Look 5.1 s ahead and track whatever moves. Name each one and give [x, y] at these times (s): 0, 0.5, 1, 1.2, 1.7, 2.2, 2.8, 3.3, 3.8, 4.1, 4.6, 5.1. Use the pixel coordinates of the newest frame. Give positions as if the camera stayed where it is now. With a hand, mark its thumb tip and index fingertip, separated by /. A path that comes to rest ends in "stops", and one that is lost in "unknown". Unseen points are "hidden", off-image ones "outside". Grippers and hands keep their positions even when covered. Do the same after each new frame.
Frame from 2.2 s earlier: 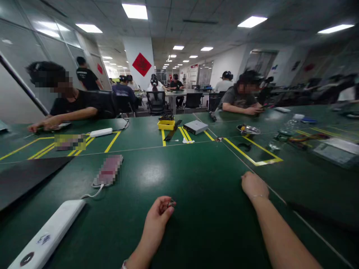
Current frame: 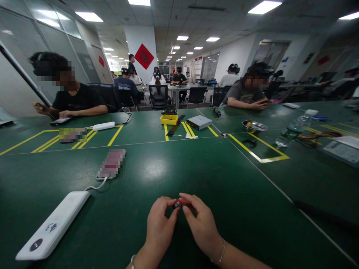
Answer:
small black and silver metal switch: [177, 205] [180, 205] [255, 170] [258, 172] [257, 176] [255, 174] [253, 171] [195, 191] [170, 199] [168, 197] [170, 197] [171, 199]
small red plastic cap: [180, 201] [183, 203] [258, 170] [262, 174] [261, 178] [261, 178] [261, 178] [261, 178] [237, 180] [223, 182] [198, 184] [186, 193]
left hand: [176, 207]/[177, 205] [176, 211]/[179, 206] [168, 198]/[166, 190] [166, 199]/[165, 191] [172, 205]/[170, 188] [173, 210]/[174, 195] [172, 210]/[175, 196] [179, 205]/[179, 198] [169, 193]/[174, 199] [167, 193]/[172, 195] [170, 194]/[173, 197] [173, 202]/[172, 197]
right hand: [185, 207]/[179, 196] [180, 211]/[179, 199] [252, 170]/[252, 167] [256, 174]/[257, 173] [195, 194]/[190, 179] [241, 173]/[238, 163] [254, 172]/[252, 171] [198, 192]/[194, 191] [238, 170]/[246, 167] [254, 174]/[256, 176] [198, 181]/[199, 181] [188, 194]/[188, 189]

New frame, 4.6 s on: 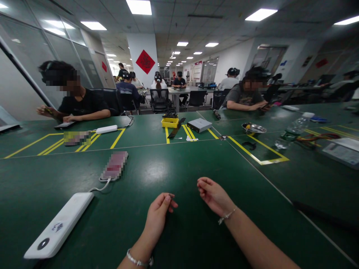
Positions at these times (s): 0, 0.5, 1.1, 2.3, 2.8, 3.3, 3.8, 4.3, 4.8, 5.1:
small black and silver metal switch: [171, 197] [172, 199] [175, 200] [177, 204] [175, 203] [176, 203] [206, 175] [253, 174] stops
small red plastic cap: [199, 185] [187, 193] [186, 195] [179, 200] [178, 200] [178, 201] [209, 175] [256, 175] stops
left hand: [171, 195]/[174, 198] [174, 203]/[173, 199] [175, 203]/[174, 198] [177, 207]/[176, 205] [176, 205]/[175, 204] [177, 206]/[177, 206] [173, 204]/[172, 193] [169, 202]/[171, 197] [172, 206]/[172, 188] [174, 210]/[177, 193]
right hand: [198, 182]/[199, 182] [188, 195]/[188, 190] [187, 196]/[186, 196] [183, 200]/[177, 202] [182, 201]/[175, 202] [181, 203]/[175, 205] [210, 175]/[210, 174] [255, 174]/[254, 175] [205, 183]/[200, 176] [196, 192]/[189, 183]

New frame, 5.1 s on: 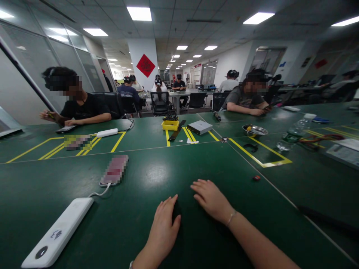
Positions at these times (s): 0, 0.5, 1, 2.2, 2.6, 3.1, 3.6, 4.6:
small black and silver metal switch: [255, 179] [255, 175] [255, 172] [174, 200] [173, 205] [175, 204] [175, 205] [183, 197]
small red plastic cap: [257, 178] hidden hidden hidden [203, 186] [183, 200] [178, 201] [186, 195]
left hand: [175, 215]/[178, 197] [176, 216]/[178, 200] [177, 218]/[182, 206] [172, 202]/[175, 198] [177, 207]/[176, 200] [177, 207]/[176, 203] [174, 208]/[175, 204] [177, 212]/[175, 201]
right hand: [197, 197]/[190, 187] [258, 180]/[251, 176] [258, 175]/[253, 174] [256, 180]/[252, 178] [205, 184]/[203, 183] [183, 201]/[183, 195] [181, 201]/[175, 199] [187, 192]/[184, 190]

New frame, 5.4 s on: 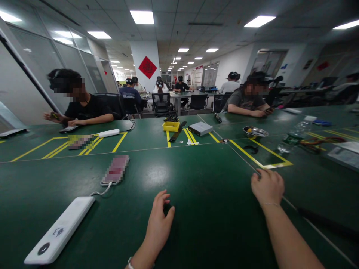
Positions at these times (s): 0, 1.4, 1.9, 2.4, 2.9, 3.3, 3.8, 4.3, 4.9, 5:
small black and silver metal switch: [256, 173] hidden [246, 172] [175, 206] [168, 203] [174, 202] [172, 202] [174, 204] [172, 205] [173, 206]
small red plastic cap: [259, 173] hidden hidden [258, 184] [223, 191] [184, 198] [179, 200] [178, 201] stops
left hand: [171, 207]/[169, 195] [177, 217]/[179, 202] [177, 214]/[179, 203] [174, 203]/[176, 211] [174, 204]/[171, 199] [174, 205]/[174, 200] [173, 206]/[172, 201] [175, 206]/[174, 203] [172, 208]/[173, 205] [176, 210]/[175, 208]
right hand: [255, 174]/[256, 170] [252, 177]/[250, 176] [247, 173]/[246, 170] [184, 205]/[181, 194] [248, 179]/[250, 184] [184, 193]/[184, 194] [181, 201]/[180, 199] [178, 203]/[175, 198] [178, 205]/[173, 199] [176, 206]/[174, 201]

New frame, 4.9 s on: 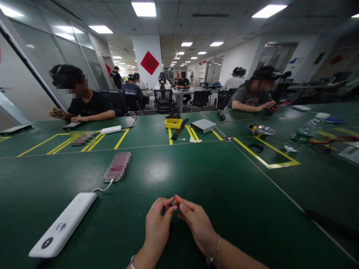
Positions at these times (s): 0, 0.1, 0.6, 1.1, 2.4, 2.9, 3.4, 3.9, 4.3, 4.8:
small black and silver metal switch: [173, 203] [174, 205] [254, 176] hidden [255, 176] [213, 180] [175, 203] stops
small red plastic cap: [177, 200] [177, 201] [258, 176] hidden hidden [261, 184] [261, 184] [229, 186] [200, 187] [193, 193]
left hand: [174, 206]/[175, 203] [177, 208]/[177, 207] [170, 201]/[166, 192] [171, 204]/[169, 192] [178, 216]/[180, 201] [180, 209]/[181, 200] [173, 198]/[177, 198] [173, 199]/[175, 197] [177, 204]/[174, 196] [176, 198]/[177, 198]
right hand: [180, 204]/[175, 197] [178, 205]/[175, 200] [255, 173]/[253, 173] unknown

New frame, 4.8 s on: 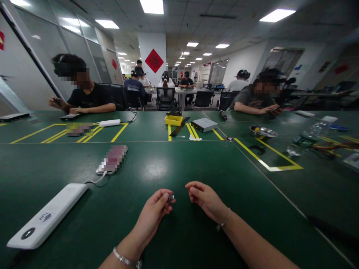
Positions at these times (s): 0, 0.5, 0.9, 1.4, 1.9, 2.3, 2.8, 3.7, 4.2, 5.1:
small black and silver metal switch: [171, 198] [174, 197] [173, 198] [174, 202] [173, 198] [221, 186] [258, 177] [253, 177] [253, 174] [253, 170]
small red plastic cap: [188, 189] [186, 193] [184, 193] [177, 199] [175, 195] [177, 199] [260, 176] [256, 177] hidden hidden
left hand: [170, 193]/[172, 194] [174, 201]/[174, 194] [175, 204]/[173, 200] [175, 208]/[175, 207] [173, 206]/[173, 204] [177, 213]/[176, 208] [164, 200]/[167, 192] [169, 205]/[172, 187] [170, 208]/[176, 190] [171, 208]/[176, 192]
right hand: [189, 190]/[187, 188] [186, 195]/[182, 192] [183, 196]/[179, 196] [177, 203]/[176, 202] [178, 201]/[172, 201] [177, 206]/[178, 203] [259, 174]/[257, 175] [178, 212]/[172, 193] [246, 176]/[239, 167] [256, 172]/[254, 171]

